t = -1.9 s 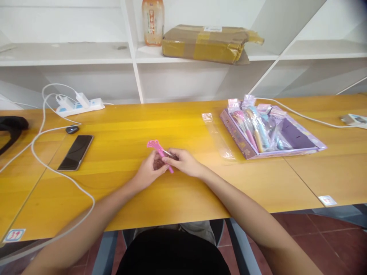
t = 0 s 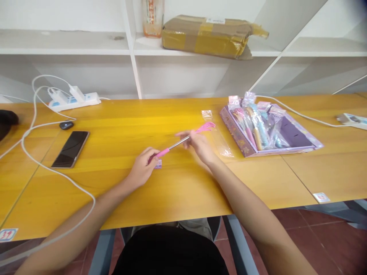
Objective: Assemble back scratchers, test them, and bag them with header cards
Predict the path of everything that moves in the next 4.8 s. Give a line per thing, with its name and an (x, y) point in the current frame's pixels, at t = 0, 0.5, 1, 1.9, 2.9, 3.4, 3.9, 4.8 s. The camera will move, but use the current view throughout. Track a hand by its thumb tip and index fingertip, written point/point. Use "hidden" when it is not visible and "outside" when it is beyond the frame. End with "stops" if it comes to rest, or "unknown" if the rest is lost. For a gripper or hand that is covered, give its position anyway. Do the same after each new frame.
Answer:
telescopic metal rod with pink claw: (189, 137) (185, 140) (176, 145) (174, 144) (190, 185) (198, 183) (189, 169) (172, 208)
pink handle grip: (161, 154) (157, 157) (155, 158) (157, 152) (145, 175) (113, 180) hidden hidden
left hand: (158, 157)/(163, 158) (159, 160)/(162, 155) (159, 160)/(159, 156) (158, 155)/(161, 151) (144, 174)/(147, 168) (106, 179)/(120, 172) unknown
right hand: (192, 129)/(179, 140) (196, 127)/(187, 140) (185, 135)/(171, 145) (178, 138)/(171, 145) (209, 169)/(208, 169) (265, 167)/(262, 167) (260, 168)/(256, 169) (173, 191)/(176, 195)

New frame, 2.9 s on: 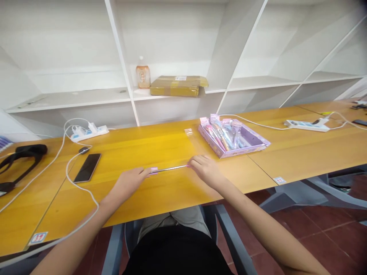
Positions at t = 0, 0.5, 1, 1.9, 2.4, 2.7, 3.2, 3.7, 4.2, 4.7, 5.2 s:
telescopic metal rod with pink claw: (172, 168) (180, 170) (180, 172) (167, 189) (174, 173) (182, 175) (184, 180) (176, 190) (176, 191) (177, 182) (186, 186)
pink handle grip: (147, 173) (126, 180) hidden hidden (130, 182) (127, 185) (125, 192) (164, 193) (161, 196) (138, 192) (128, 202)
left hand: (146, 176)/(149, 173) (120, 183)/(129, 178) unknown
right hand: (189, 165)/(190, 167) (231, 162)/(231, 163) (227, 163)/(226, 165) (169, 187)/(171, 191) (214, 167)/(212, 168) (234, 166)/(234, 167) (235, 169)/(236, 170) (181, 187)/(183, 193) (181, 189)/(183, 195) (206, 176)/(205, 178) (240, 173)/(238, 173)

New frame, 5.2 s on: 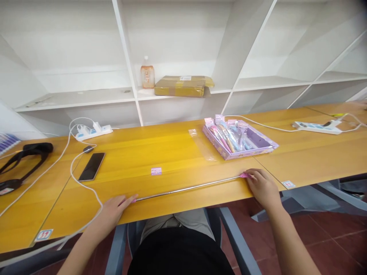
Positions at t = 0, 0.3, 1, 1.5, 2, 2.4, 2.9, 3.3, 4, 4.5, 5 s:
telescopic metal rod with pink claw: (190, 187) (192, 187) (182, 184) (169, 167) (169, 152) (165, 146) (168, 150) (170, 150) (158, 162) (157, 161) (143, 154)
pink handle grip: (132, 201) (132, 201) (152, 198) (158, 175) (159, 161) (159, 159) (161, 164) (164, 162) (170, 165) (170, 165) (159, 160)
clear plastic bag: (201, 145) (201, 145) (201, 145) (201, 145) (201, 145) (192, 132) (165, 142) (157, 145) (124, 145) (138, 145) (131, 145)
left hand: (125, 204)/(138, 194) (132, 203)/(138, 195) (151, 201)/(156, 193) (158, 176)/(162, 174) (161, 161)/(162, 163) (159, 163)/(163, 164) (166, 168)/(166, 169) (166, 168)/(165, 172) (141, 151)/(143, 156) (152, 155)/(154, 158) (143, 152)/(144, 154)
right hand: (247, 175)/(245, 174) (249, 177)/(247, 175) (211, 174)/(203, 170) (178, 168)/(172, 160) (203, 144)/(203, 144) (190, 140)/(191, 138) (167, 158)/(169, 159) (164, 157)/(165, 160) (164, 165)/(166, 171) (164, 164)/(163, 167) (166, 165)/(162, 161)

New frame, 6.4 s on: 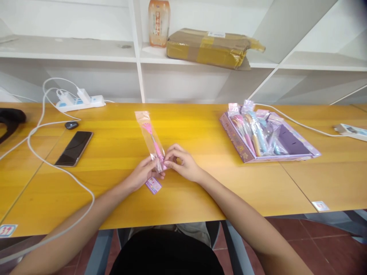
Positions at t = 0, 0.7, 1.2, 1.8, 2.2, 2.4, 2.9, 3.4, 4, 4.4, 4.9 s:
telescopic metal rod with pink claw: (151, 136) (151, 137) (153, 135) (145, 158) (142, 165) (146, 169) (152, 181) (155, 193) (161, 201) stops
pink handle grip: (159, 155) (161, 158) (162, 160) (154, 185) (151, 194) (154, 199) (157, 214) (156, 228) (155, 241) (156, 238) (156, 237)
clear plastic bag: (151, 141) (152, 143) (153, 141) (147, 164) (146, 175) (149, 181) (155, 199) (156, 211) (157, 222) stops
small purple header card: (153, 185) (153, 185) (153, 185) (153, 185) (154, 184) (160, 176) (172, 162) (177, 162) (169, 157) stops
left hand: (161, 160)/(163, 163) (166, 167)/(166, 166) (164, 167)/(165, 170) (132, 143)/(135, 140) (136, 144)/(135, 147) (137, 142)/(137, 150) (146, 145)/(149, 152) (155, 153)/(156, 162) (167, 169)/(167, 168) (168, 171)/(167, 164) (170, 175)/(171, 166)
right hand: (165, 163)/(166, 162) (165, 163)/(167, 157) (165, 164)/(163, 155) (161, 191)/(163, 186) (157, 188)/(151, 175) (163, 180)/(159, 172) (171, 171)/(170, 160) (169, 167)/(177, 158) (168, 162)/(163, 147) (169, 163)/(167, 155) (168, 160)/(165, 155)

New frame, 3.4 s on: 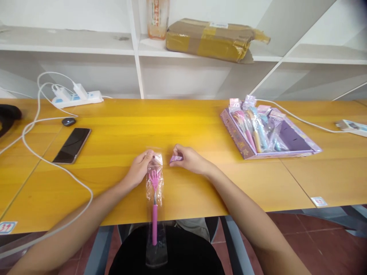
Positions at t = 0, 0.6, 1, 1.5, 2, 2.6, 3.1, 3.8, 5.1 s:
telescopic metal rod with pink claw: (154, 189) (160, 198) (160, 197) (162, 196) (160, 195) (162, 194) (161, 194) (162, 194) (161, 187)
pink handle grip: (155, 225) (154, 237) (155, 234) (156, 234) (156, 232) (156, 231) (156, 231) (159, 231) (155, 223)
clear plastic bag: (155, 208) (156, 218) (158, 217) (158, 216) (157, 215) (158, 215) (158, 215) (160, 214) (157, 208)
small purple header card: (176, 159) (169, 154) (167, 155) (167, 154) (168, 154) (166, 157) (165, 159) stops
left hand: (154, 150)/(156, 159) (166, 166)/(166, 165) (168, 168)/(167, 161) (169, 172)/(170, 162) (169, 171)/(170, 161) (170, 172)/(171, 158) (169, 172)/(170, 159) (169, 170)/(169, 160) (167, 174)/(170, 157)
right hand: (169, 164)/(176, 155) (167, 159)/(162, 144) (168, 160)/(167, 152) (167, 157)/(164, 152) (169, 158)/(164, 152) (167, 159)/(166, 152) (168, 157)/(168, 155) (167, 159)/(169, 157) (169, 148)/(170, 151)

